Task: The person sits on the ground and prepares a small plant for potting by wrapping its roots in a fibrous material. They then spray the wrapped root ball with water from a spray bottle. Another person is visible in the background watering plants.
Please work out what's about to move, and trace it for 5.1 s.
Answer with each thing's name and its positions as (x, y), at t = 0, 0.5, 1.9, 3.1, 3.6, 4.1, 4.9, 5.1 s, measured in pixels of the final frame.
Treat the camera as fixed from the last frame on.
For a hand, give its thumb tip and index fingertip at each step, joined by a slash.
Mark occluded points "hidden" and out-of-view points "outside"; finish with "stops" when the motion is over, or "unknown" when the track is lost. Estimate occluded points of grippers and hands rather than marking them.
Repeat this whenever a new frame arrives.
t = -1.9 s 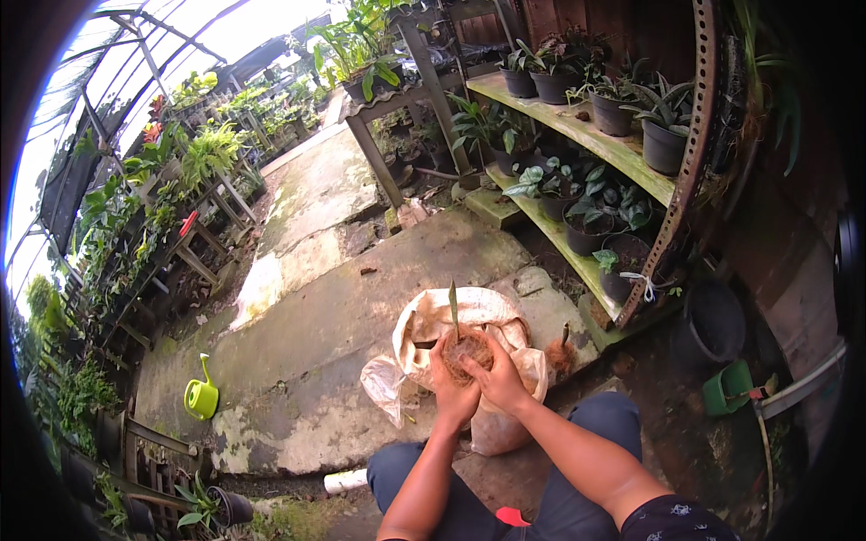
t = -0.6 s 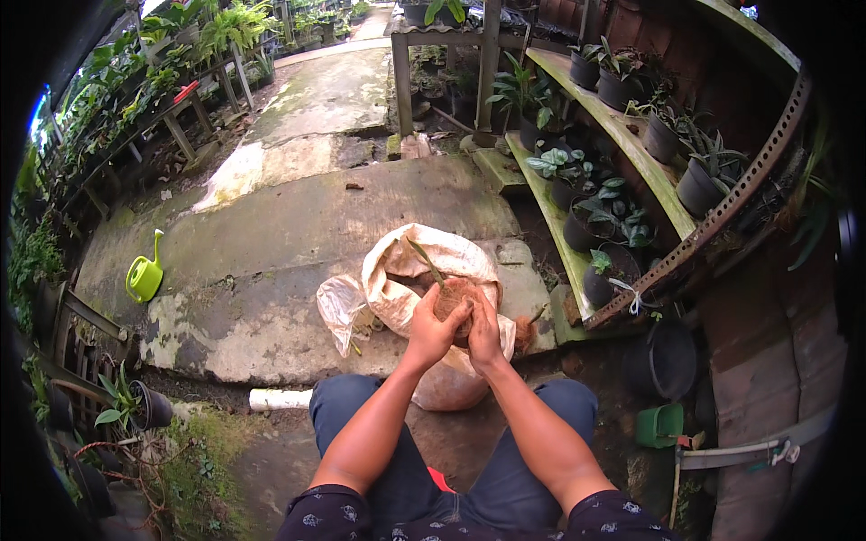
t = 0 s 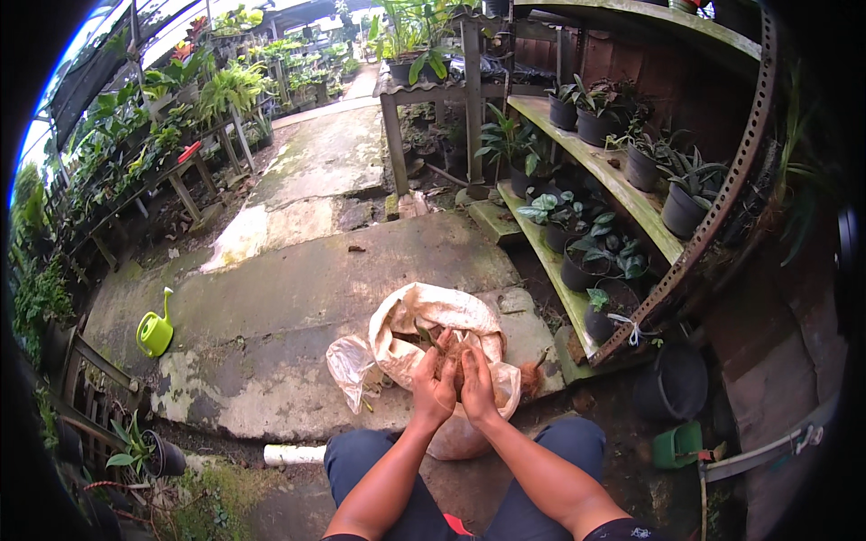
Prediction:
fibre-wrapped plant ball with a narrow leaf: (451, 360) (427, 356) (464, 376) (258, 334) hidden hidden (33, 274) (46, 193)
left hand: (452, 357)/(443, 334) (428, 351)/(424, 336) (460, 356)/(463, 354) (232, 289)/(243, 294) unknown
right hand: (463, 356)/(461, 343) (438, 372)/(444, 340) (484, 349)/(469, 350) (294, 288)/(265, 326) (50, 305)/(65, 351) unknown

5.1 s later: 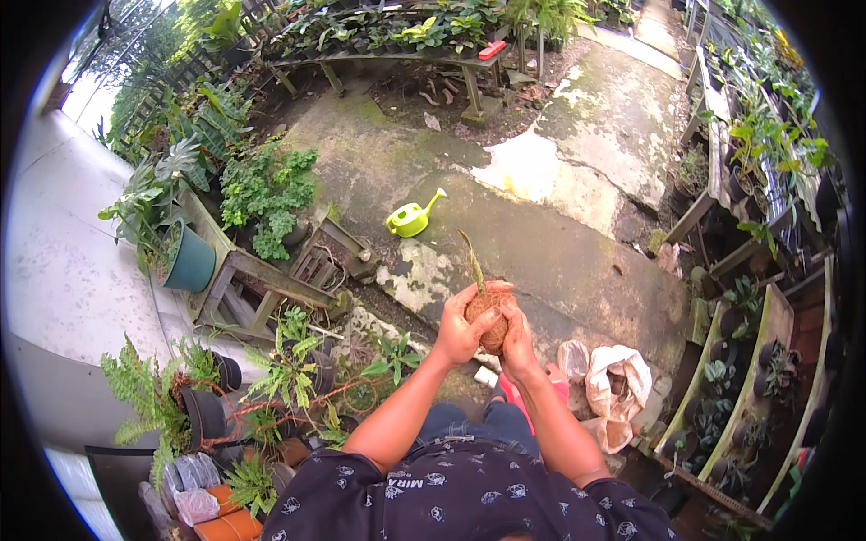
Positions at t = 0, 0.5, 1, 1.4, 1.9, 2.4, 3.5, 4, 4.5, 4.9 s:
fibre-wrapped plant ball with a narrow leaf: (489, 319) (495, 156) (461, 120) (430, 91) (408, 54) (368, 46) (292, 43) (292, 56) (312, 65) (331, 59)
left hand: (497, 309)/(503, 290) (482, 146)/(490, 136) (453, 105)/(468, 105) (421, 85)/(432, 83) (403, 50)/(400, 52) (360, 40)/(360, 40) (291, 40)/(290, 40) (287, 56)/(289, 56) (298, 65)/(303, 62) (315, 67)/(322, 63)
right hand: (509, 304)/(488, 292) (496, 153)/(505, 153) (467, 113)/(469, 119) (430, 82)/(429, 85) (409, 50)/(408, 58) (369, 45)/(363, 54) (293, 43)/(292, 48) (294, 52)/(297, 54) (308, 67)/(318, 63) (329, 61)/(335, 57)

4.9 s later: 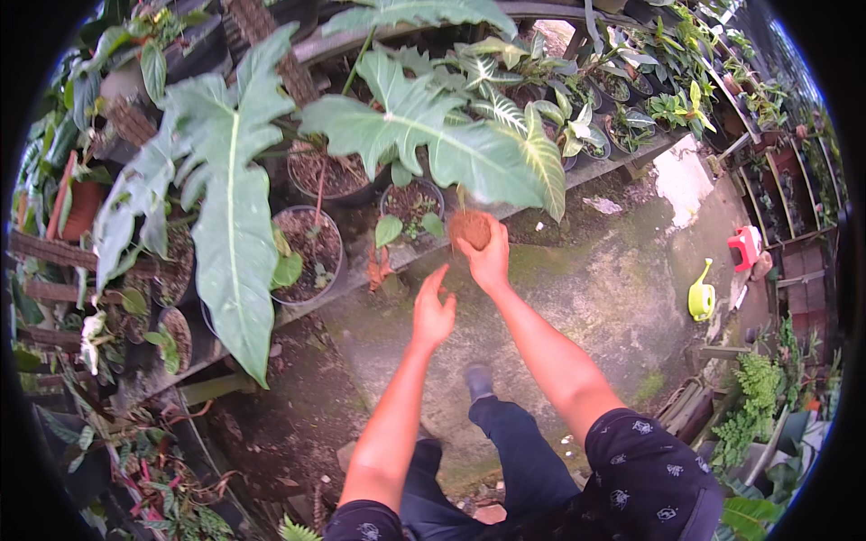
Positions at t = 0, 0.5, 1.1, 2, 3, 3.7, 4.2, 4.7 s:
fibre-wrapped plant ball with a narrow leaf: (470, 230) (460, 209) (474, 203) hidden hidden hidden hidden hidden
white spray bottle with blue nozzle: (353, 304) (353, 304) (341, 286) (618, 344) (790, 222) (798, 218) (801, 212) (777, 237)
left hand: (451, 296)/(445, 265) (431, 293)/(423, 259) (340, 285)/(333, 275) (592, 346)/(596, 345) (775, 233)/(779, 225) (790, 226)/(791, 223) (794, 218)/(796, 215) (774, 239)/(777, 238)
right hand: (461, 241)/(484, 214) (449, 222)/(481, 191) (425, 320)/(433, 306) (582, 365)/(603, 323) (783, 229)/(784, 226) (796, 218)/(797, 221) (801, 211)/(802, 209) (785, 237)/(783, 237)

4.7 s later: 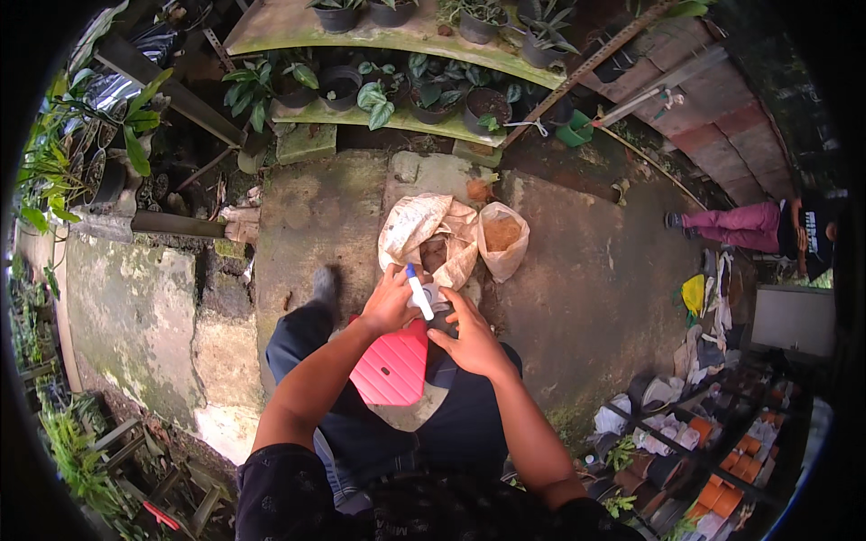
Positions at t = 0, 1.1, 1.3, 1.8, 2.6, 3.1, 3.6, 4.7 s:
white spray bottle with blue nozzle: (424, 298) (378, 200) stops
lump of brown soil: hidden hidden hidden hidden (431, 265) (428, 251) (419, 243) (429, 246)
left hand: (417, 312)/(430, 283) (413, 226)/(412, 219) (413, 267)/(417, 251) (413, 260)/(409, 250) (444, 251)/(430, 248) (434, 235)/(430, 240) (427, 229)/(430, 232) (429, 235)/(430, 231)
right hand: (430, 336)/(442, 290) (434, 241)/(441, 236) (435, 258)/(444, 254) (425, 273)/(441, 262) (448, 252)/(431, 261) (436, 237)/(426, 250) (428, 230)/(421, 233) (439, 232)/(437, 242)

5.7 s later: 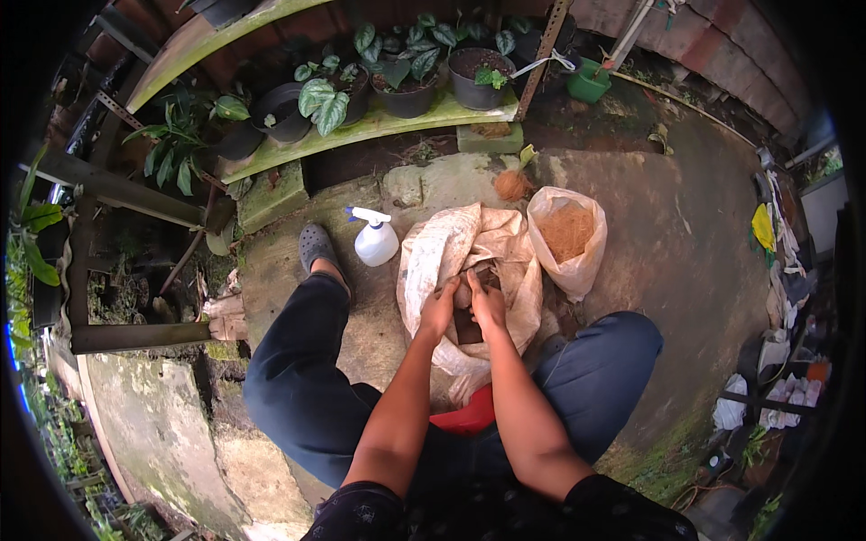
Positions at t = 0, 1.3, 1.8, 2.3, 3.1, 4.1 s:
large white woven sack of soil: (468, 287) (462, 292) (464, 290) (474, 314) stops
lump of brown soil: (463, 293) hidden hidden (474, 285) (454, 269) (491, 244)
left hand: (455, 275)/(454, 288) (448, 278)/(441, 300) (439, 275)/(438, 287) (467, 276)/(463, 278) (448, 242)/(461, 263) (522, 273)/(488, 254)
right hand: (470, 272)/(468, 298) (466, 276)/(482, 294) (502, 279)/(509, 295) (477, 266)/(480, 277) (456, 241)/(456, 277) (505, 233)/(496, 270)

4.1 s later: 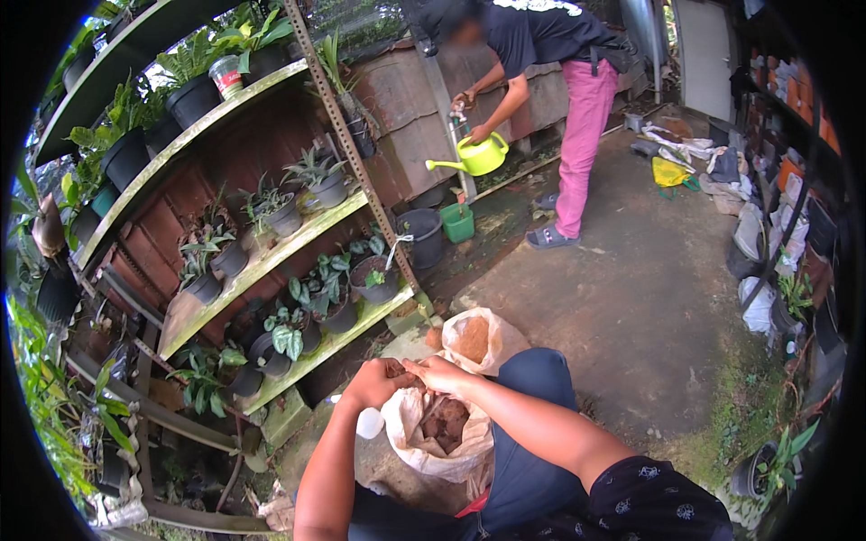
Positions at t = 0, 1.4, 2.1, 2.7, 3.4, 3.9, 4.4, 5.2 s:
lump of brown soil: (398, 372) (415, 361) (415, 359) (416, 363) (413, 365) (413, 371) (417, 362) (398, 351)
left hand: (416, 376)/(401, 378) (403, 339)/(417, 356) (402, 338)/(417, 358) (409, 343)/(421, 361) (396, 340)/(420, 348) (393, 344)/(419, 351) (401, 338)/(422, 347) (385, 337)/(409, 336)
right hand: (402, 362)/(420, 387) (406, 337)/(410, 364) (408, 337)/(408, 353) (412, 346)/(413, 368) (406, 346)/(408, 355) (402, 353)/(402, 364) (408, 348)/(407, 358) (386, 353)/(385, 360)

